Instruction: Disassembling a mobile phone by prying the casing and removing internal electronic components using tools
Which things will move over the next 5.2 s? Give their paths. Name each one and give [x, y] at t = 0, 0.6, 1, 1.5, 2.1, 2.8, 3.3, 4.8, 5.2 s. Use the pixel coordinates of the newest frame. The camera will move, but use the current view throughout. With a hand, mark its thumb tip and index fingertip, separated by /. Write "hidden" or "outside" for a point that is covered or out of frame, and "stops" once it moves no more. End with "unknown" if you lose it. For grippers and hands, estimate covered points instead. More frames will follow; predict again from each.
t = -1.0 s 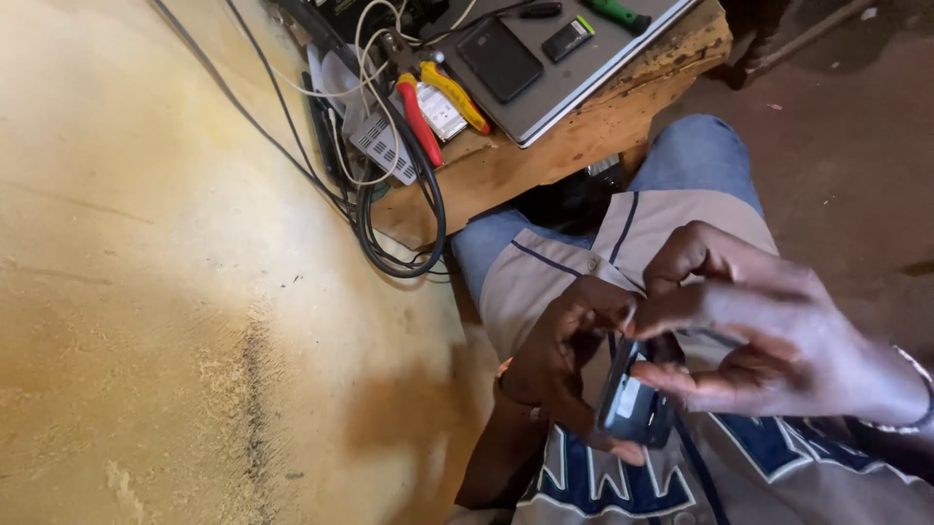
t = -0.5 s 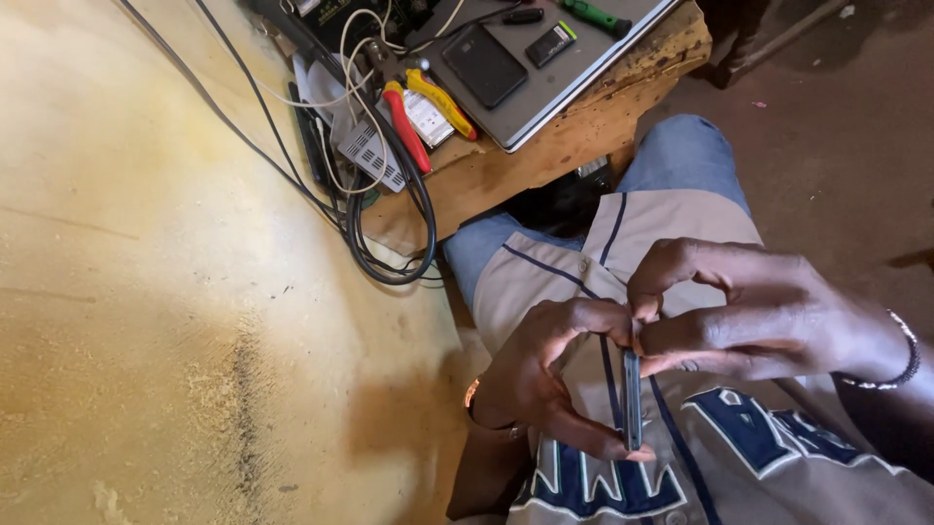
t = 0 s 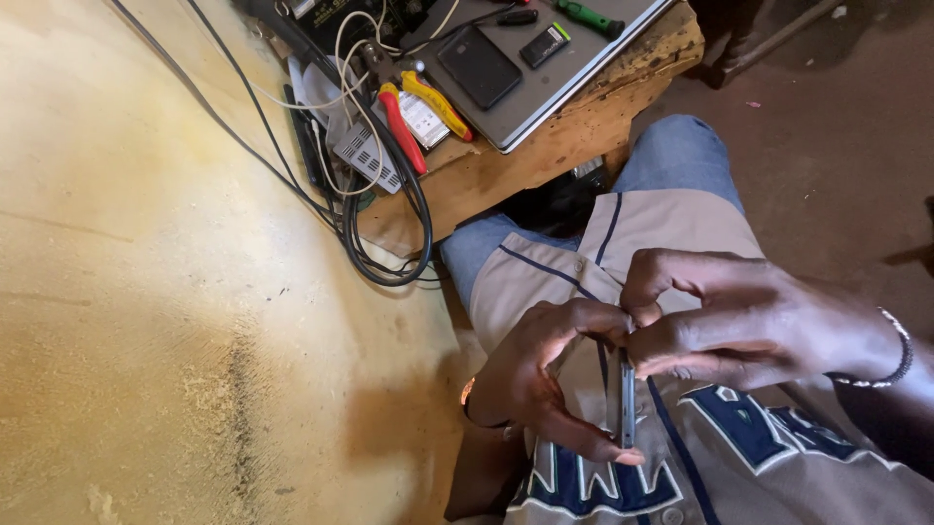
black mobile phone: [625, 391] [622, 383] [621, 378] [613, 383] [596, 381] [601, 330] [612, 316] [555, 289] [554, 283]
left hand: [628, 469]/[633, 328] [626, 460]/[618, 329] [635, 455]/[611, 327] [625, 459]/[603, 328] [617, 448]/[604, 324] [620, 379]/[577, 291] [645, 366]/[606, 301] [547, 273]/[502, 243] [549, 274]/[511, 241]
right hand: [660, 373]/[631, 368] [653, 399]/[631, 389] [652, 427]/[635, 393] [643, 437]/[632, 400] [652, 434]/[627, 417] [619, 349]/[630, 365] [619, 326]/[647, 343] [603, 322]/[570, 311] [600, 318]/[580, 302]

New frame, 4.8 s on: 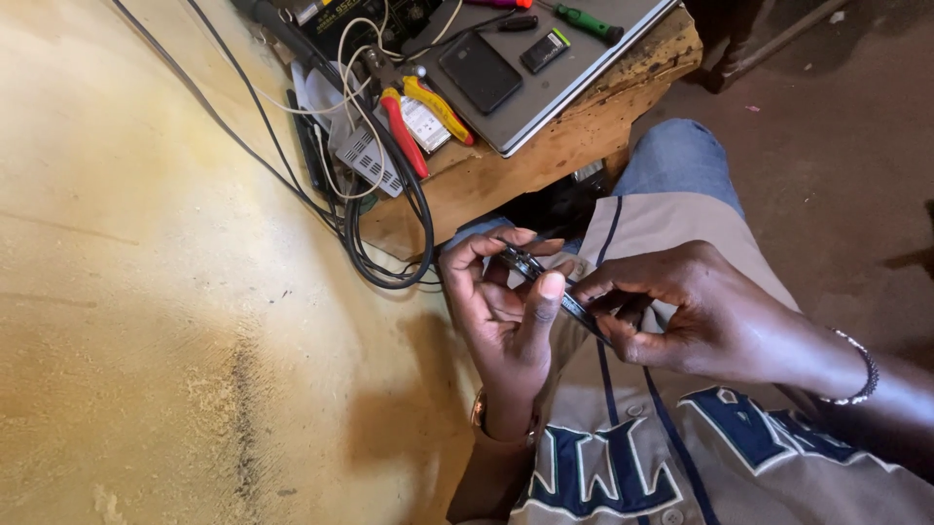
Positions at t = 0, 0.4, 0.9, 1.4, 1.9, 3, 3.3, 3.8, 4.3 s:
black mobile phone: [556, 292] [556, 286] [551, 264] [525, 279] [528, 282] [525, 272] [527, 274] [529, 275] [511, 293]
left hand: [548, 276]/[504, 246] [551, 277]/[513, 245] [586, 287]/[523, 207] [532, 276]/[485, 215] [538, 278]/[483, 218] [523, 259]/[498, 221] [521, 258]/[501, 224] [527, 272]/[485, 218] [477, 300]/[469, 190]
right hand: [604, 325]/[571, 314] [601, 321]/[581, 305] [596, 311]/[583, 287] [602, 336]/[562, 293] [592, 338]/[559, 295] [590, 333]/[558, 299] [594, 338]/[560, 301] [600, 315]/[580, 279] [591, 383]/[583, 299]

